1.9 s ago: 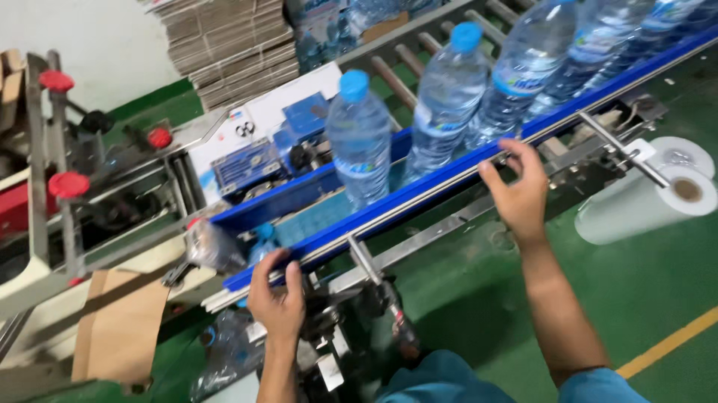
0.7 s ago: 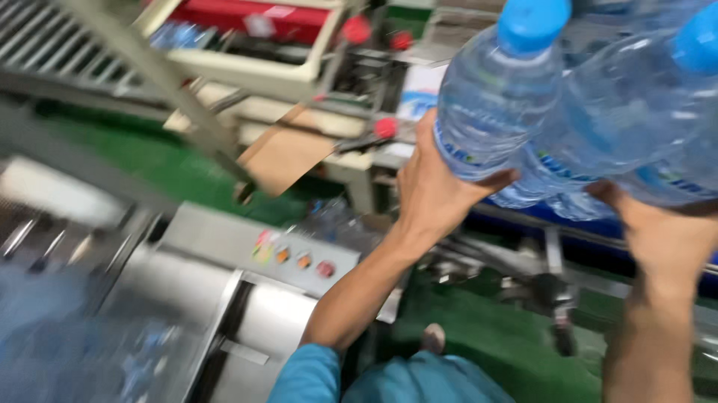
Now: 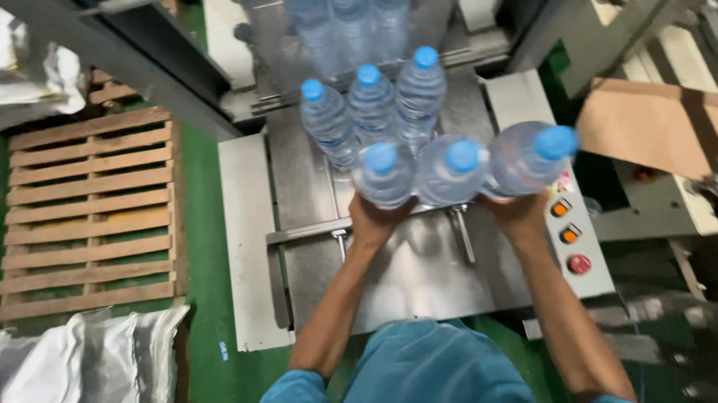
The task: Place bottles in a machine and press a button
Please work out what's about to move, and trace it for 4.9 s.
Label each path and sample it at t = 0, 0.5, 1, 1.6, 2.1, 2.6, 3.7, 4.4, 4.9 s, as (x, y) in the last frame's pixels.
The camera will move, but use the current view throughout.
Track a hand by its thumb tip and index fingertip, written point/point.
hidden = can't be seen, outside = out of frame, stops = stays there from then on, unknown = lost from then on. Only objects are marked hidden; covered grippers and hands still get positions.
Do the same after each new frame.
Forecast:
three blue-capped water bottles: (451, 172) (395, 181) (393, 173) (393, 173) hidden hidden hidden hidden hidden
three blue-capped water bottles: hidden hidden hidden hidden hidden outside outside (526, 128) (390, 128)
left hand: (417, 209)/(369, 178) (376, 217)/(336, 193) (379, 264)/(351, 245) (498, 312)/(499, 279) (597, 338)/(607, 329) outside outside (472, 169)/(422, 118) (378, 154)/(328, 129)
right hand: (467, 197)/(512, 167) (417, 204)/(441, 181) (566, 231)/(576, 223) (568, 263)/(580, 248) outside outside outside (531, 160)/(579, 133) (412, 153)/(447, 116)

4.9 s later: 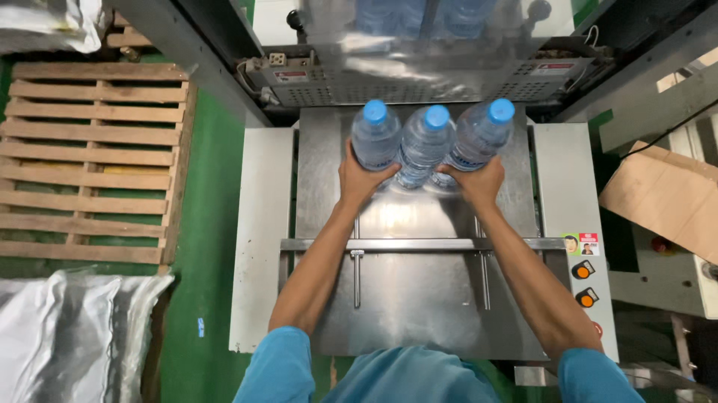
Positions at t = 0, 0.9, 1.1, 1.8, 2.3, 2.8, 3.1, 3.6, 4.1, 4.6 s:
three blue-capped water bottles: (424, 146) (428, 123) stops
three blue-capped water bottles: hidden hidden outside outside outside outside outside (446, 184) (429, 188) (429, 188)
left hand: (405, 169)/(356, 130) (570, 331)/(583, 325) outside outside outside outside (690, 351)/(640, 245) (415, 212)/(364, 171) (397, 227)/(344, 183) (446, 298)/(427, 261)
right hand: (438, 173)/(482, 144) outside outside outside outside outside outside (460, 209)/(493, 190) (505, 227)/(532, 205) (572, 295)/(580, 286)

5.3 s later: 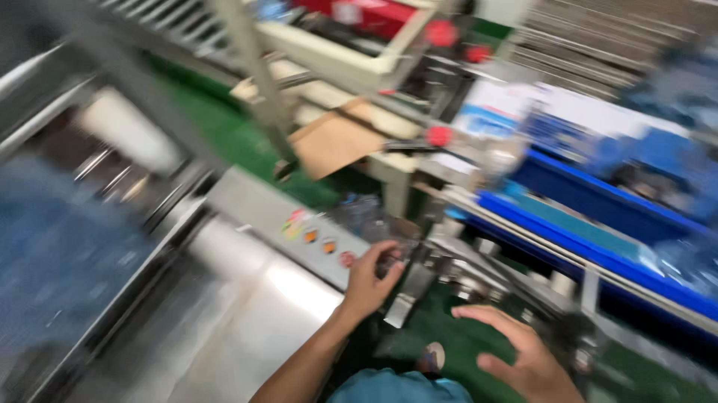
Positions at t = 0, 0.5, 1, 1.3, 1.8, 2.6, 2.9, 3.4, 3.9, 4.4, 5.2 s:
three blue-capped water bottles: hidden outside outside (711, 213) (484, 161) (62, 310) (69, 308) (58, 324) stops
left hand: (403, 271)/(400, 252) (612, 246)/(615, 203) (670, 271)/(642, 195) (619, 235)/(591, 162) (404, 220)/(365, 146) (116, 328)/(49, 340) (127, 322)/(66, 330) (205, 402)/outside outside outside outside
right hand: (478, 353)/(458, 319) outside outside (679, 262)/outside (516, 202)/(560, 176) (180, 276)/(172, 236) (183, 274)/(177, 240) (270, 268)/(268, 254) (330, 329)/(328, 308) (321, 335)/(312, 312) (308, 346)/(307, 327)

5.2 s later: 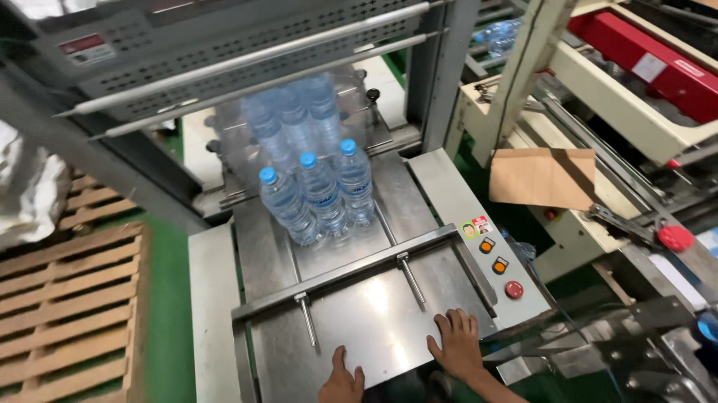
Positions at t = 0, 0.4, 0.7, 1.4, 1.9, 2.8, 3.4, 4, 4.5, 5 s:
three blue-capped water bottles: hidden hidden hidden outside outside outside (345, 252) (340, 250) (331, 243) hidden
left hand: (362, 371)/(343, 350) (361, 373)/(357, 354) (406, 366)/(402, 351) (620, 362)/(627, 333) outside (652, 357)/(602, 258) (331, 280)/(276, 270) (328, 294)/(288, 279) (395, 332)/(390, 318) (593, 345)/(604, 319)
right hand: (429, 341)/(437, 326) (424, 338)/(434, 325) (478, 354)/(477, 351) outside outside outside (381, 267)/(399, 236) (381, 269)/(393, 241) (493, 291)/(500, 281) outside

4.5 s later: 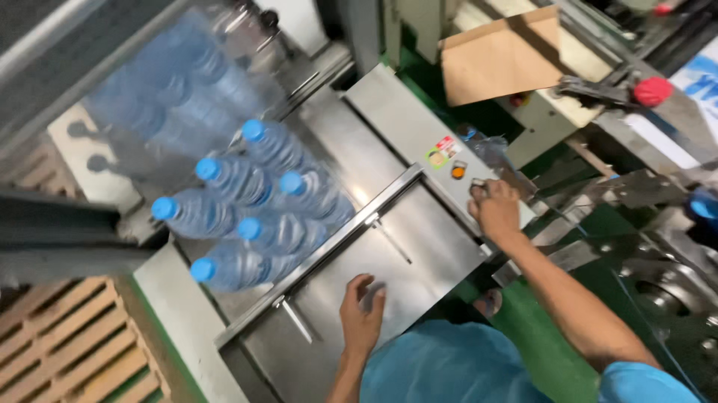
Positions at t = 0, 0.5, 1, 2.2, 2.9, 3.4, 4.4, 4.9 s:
three blue-capped water bottles: hidden outside outside (553, 170) (248, 214) (235, 188) stops
left hand: (381, 298)/(373, 283) (580, 250)/(587, 221) outside (489, 220)/(432, 160) (255, 236)/(197, 243) (268, 240)/(206, 249) outside outside
right hand: (467, 209)/(472, 196) (678, 345)/(658, 303) outside (622, 195)/(619, 162) (292, 214)/(302, 169) (309, 213)/(323, 148) outside outside

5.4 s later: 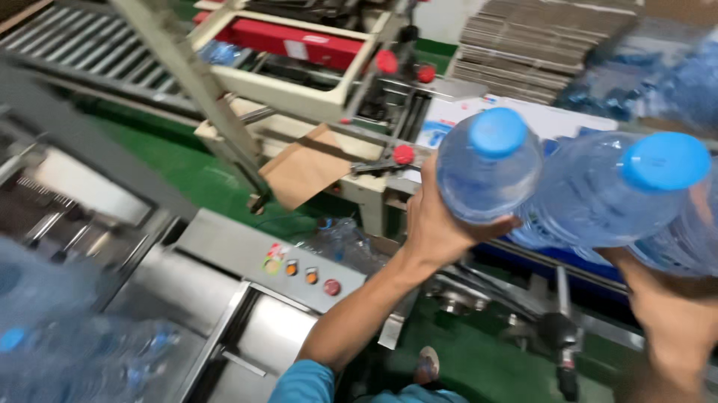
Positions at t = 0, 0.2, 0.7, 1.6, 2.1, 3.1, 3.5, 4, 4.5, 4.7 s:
three blue-capped water bottles: (595, 190) (434, 223) (170, 343) (121, 400) (104, 397) hidden hidden hidden hidden hidden
three blue-capped water bottles: hidden hidden hidden hidden hidden (654, 208) (615, 205) (614, 201) (318, 240) (212, 283)
left hand: (511, 230)/(444, 148) (391, 267)/(332, 206) (175, 389)/outside outside (273, 388)/(245, 375) (555, 233)/(511, 160) (553, 230)/(520, 163) (490, 213)/(447, 140) (274, 302)/(211, 275) (185, 342)/(121, 345)
right hand: (601, 242)/(691, 199) (468, 257)/(513, 186) (233, 327)/(250, 281) (198, 368)/(197, 313) (331, 281)/(327, 265) (708, 281)/outside (617, 254)/(678, 242) (618, 244)/(630, 210) (346, 243)/(349, 200) (263, 244)/(253, 229)

